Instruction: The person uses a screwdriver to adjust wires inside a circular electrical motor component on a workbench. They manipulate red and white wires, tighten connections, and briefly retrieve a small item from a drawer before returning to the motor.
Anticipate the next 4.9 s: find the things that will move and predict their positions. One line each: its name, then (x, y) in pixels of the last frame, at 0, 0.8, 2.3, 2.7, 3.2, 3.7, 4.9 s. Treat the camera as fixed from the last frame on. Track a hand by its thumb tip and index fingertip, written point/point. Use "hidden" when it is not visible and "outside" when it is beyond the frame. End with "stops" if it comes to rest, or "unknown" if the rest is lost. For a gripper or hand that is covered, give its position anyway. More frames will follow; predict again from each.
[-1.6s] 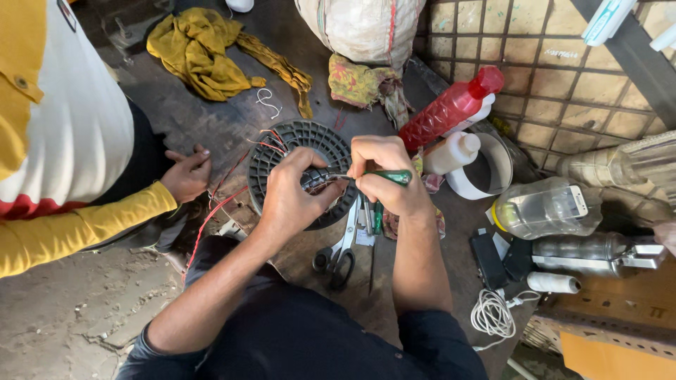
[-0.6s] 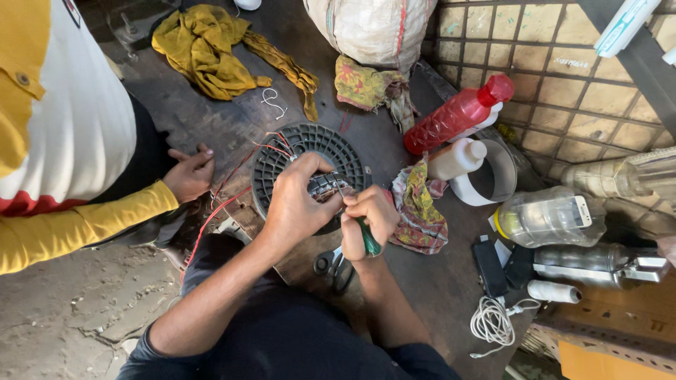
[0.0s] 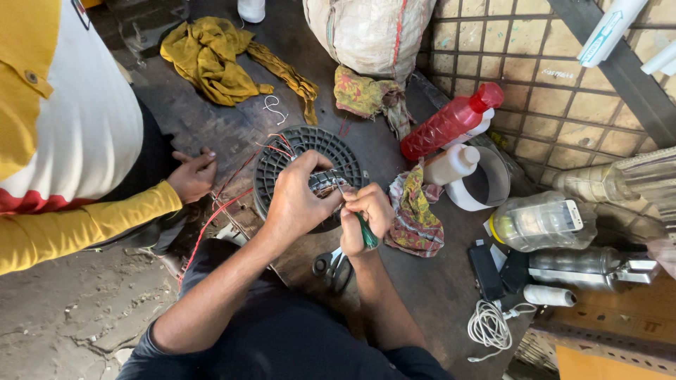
round motor stator with copper coils: (324, 183) (323, 180) (324, 181) (321, 179) (320, 180) (328, 179) (318, 199)
green-handled screwdriver: (359, 217) (359, 215) (376, 219) (372, 214) (377, 194) (361, 214) (383, 235)
right hand: (349, 209)/(352, 207) (349, 206)/(353, 203) (374, 219)/(374, 213) (366, 214)/(367, 209) (366, 193)/(371, 195) (351, 203)/(355, 203) (376, 231)/(378, 229)

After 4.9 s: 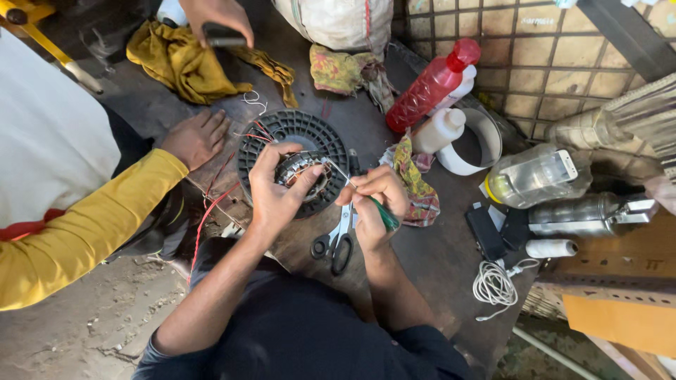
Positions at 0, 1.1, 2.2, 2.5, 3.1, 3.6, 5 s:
round motor stator with copper coils: (301, 172) (307, 151) (299, 149) (302, 153) (296, 162) (299, 164) (299, 156)
green-handled screwdriver: (368, 197) (363, 178) (355, 186) (359, 190) (354, 195) (356, 196) (358, 161)
left hand: (319, 167)/(299, 151) (327, 152)/(314, 135) (317, 145)/(304, 135) (314, 146)/(305, 137) (307, 155)/(300, 144) (318, 165)/(301, 149) (318, 157)/(303, 142)
right hand: (361, 195)/(362, 192) (358, 177)/(359, 171) (347, 183)/(351, 181) (355, 191)/(359, 186) (349, 195)/(352, 188) (351, 195)/(353, 189) (351, 161)/(350, 164)

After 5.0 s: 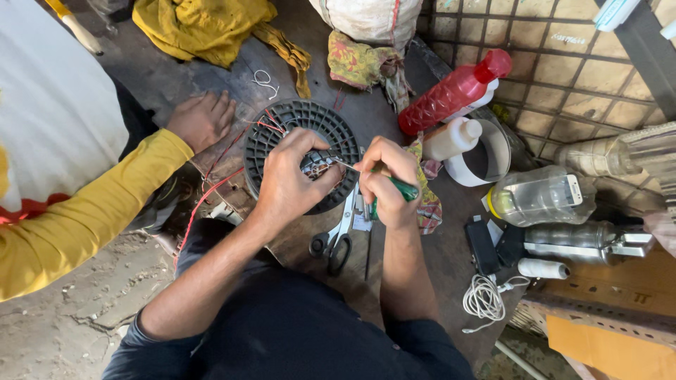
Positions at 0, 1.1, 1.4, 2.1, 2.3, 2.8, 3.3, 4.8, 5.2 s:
round motor stator with copper coils: (316, 164) (315, 173) (314, 187) (319, 173) (317, 170) (323, 167) (333, 173) (321, 171) (325, 169)
green-handled screwdriver: (380, 178) (366, 196) (355, 225) (376, 205) (380, 191) (377, 175) (360, 211) (383, 187) (384, 173)
left hand: (336, 167)/(322, 149) (332, 178)/(322, 159) (328, 187)/(316, 166) (339, 174)/(324, 160) (338, 171)/(323, 156) (339, 173)/(324, 156) (348, 177)/(326, 162) (338, 174)/(322, 159) (341, 174)/(323, 158)
right hand: (372, 178)/(371, 180) (356, 189)/(355, 191) (348, 217)/(344, 216) (374, 204)/(371, 199) (378, 187)/(374, 184) (368, 179)/(366, 180) (352, 208)/(353, 207) (382, 187)/(380, 183) (374, 173)/(372, 179)

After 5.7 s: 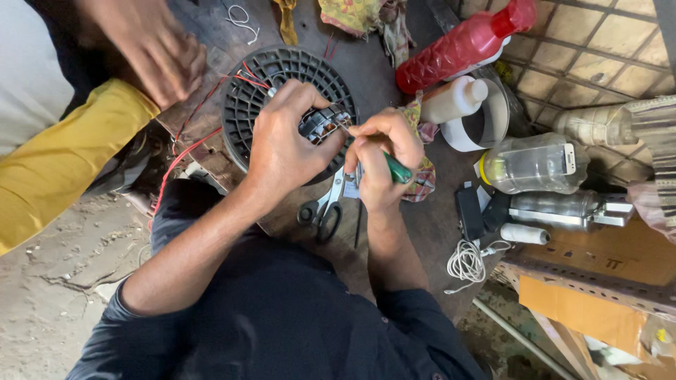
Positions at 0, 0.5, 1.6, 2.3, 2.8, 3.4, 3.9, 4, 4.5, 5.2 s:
round motor stator with copper coils: (323, 123) (315, 143) (345, 166) (347, 159) (339, 156) (338, 160) (325, 149) (326, 145) (325, 158) (321, 148)
green-handled screwdriver: (379, 154) (378, 177) (392, 220) (380, 212) (366, 199) (372, 206) (363, 186) (364, 183) (380, 209) (373, 181)
left hand: (337, 129)/(322, 109) (332, 146)/(312, 130) (360, 188)/(355, 168) (357, 172)/(357, 150) (356, 164)/(351, 142) (351, 168)/(350, 145) (337, 154)/(324, 127) (336, 151)/(328, 119) (336, 161)/(332, 132) (336, 153)/(325, 126)
right hand: (368, 143)/(365, 138) (376, 170)/(375, 165) (394, 227)/(398, 218) (377, 223)/(379, 216) (358, 200)/(363, 193) (363, 197)/(366, 191) (349, 181)/(351, 173) (350, 178)/(351, 170) (369, 205)/(368, 202) (360, 168)/(357, 166)

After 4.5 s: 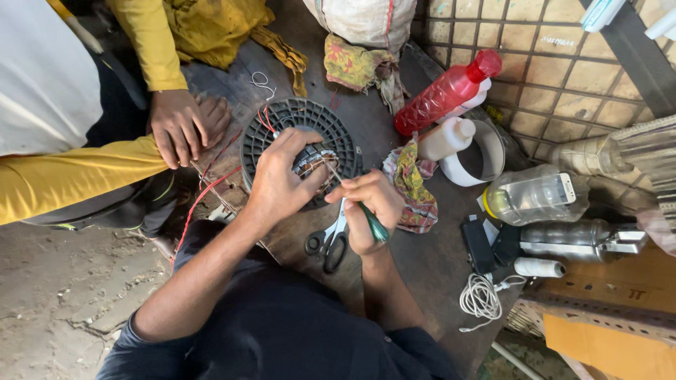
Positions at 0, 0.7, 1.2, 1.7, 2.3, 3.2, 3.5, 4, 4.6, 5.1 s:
round motor stator with copper coils: (313, 164) (310, 157) (313, 155) (313, 162) (314, 156) (315, 155) (311, 156) (309, 154) (310, 146) (299, 165)
green-handled screwdriver: (360, 204) (356, 186) (350, 192) (349, 200) (360, 182) (357, 184) (366, 194) (360, 187) (368, 178) (371, 202)
left hand: (323, 167)/(317, 141) (323, 160)/(312, 138) (324, 161)/(314, 138) (326, 162)/(308, 146) (331, 155)/(315, 137) (327, 154)/(310, 134) (329, 159)/(315, 136) (321, 155)/(310, 133) (322, 145)/(310, 124) (316, 157)/(300, 137)
right hand: (351, 201)/(349, 198) (342, 169)/(339, 168) (326, 174)/(325, 169) (345, 202)/(338, 198) (352, 172)/(349, 172) (340, 173)/(336, 169) (362, 183)/(360, 178) (349, 169)/(345, 169) (351, 147)/(342, 148) (362, 183)/(357, 178)

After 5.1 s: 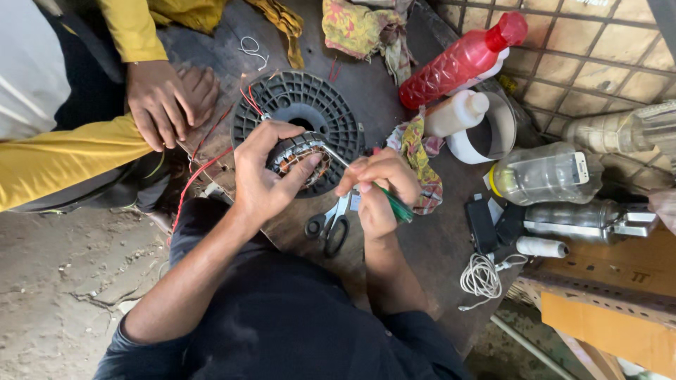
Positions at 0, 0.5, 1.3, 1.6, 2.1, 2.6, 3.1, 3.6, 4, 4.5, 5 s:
round motor stator with copper coils: (299, 159) (297, 155) (307, 140) (308, 132) (295, 126) (280, 87) (279, 81) (288, 103) (285, 111) stops
green-handled screwdriver: (374, 187) (360, 176) (397, 204) (376, 204) (384, 210) stops
grey ribbed plastic spool: (297, 133) (297, 133) (297, 133) (297, 133) (297, 133) (281, 126) (277, 117) (285, 111) (282, 117) stops
twisted red electrical cable: (198, 172) (198, 172) (198, 172) (198, 172) (265, 116) (318, 73) (322, 77) (239, 24) (178, 176) (266, 205) (260, 201)
left hand: (318, 154)/(300, 131) (317, 160)/(301, 134) (334, 162)/(321, 132) (329, 172)/(338, 161) (223, 116)/(219, 109) (303, 45)/(291, 43) (316, 30)/(315, 33) outside (140, 187)/(136, 181) (259, 242)/(259, 229) (241, 153)/(243, 156)
right hand: (369, 184)/(364, 178) (338, 162)/(333, 162) (398, 224)/(400, 220) (378, 227)/(383, 220) (359, 211)/(374, 192) (272, 98)/(290, 49) (267, 69)/(290, 21) (256, 107)/(285, 56) (274, 156)/(305, 124) (268, 231)/(264, 225) (313, 170)/(308, 164)

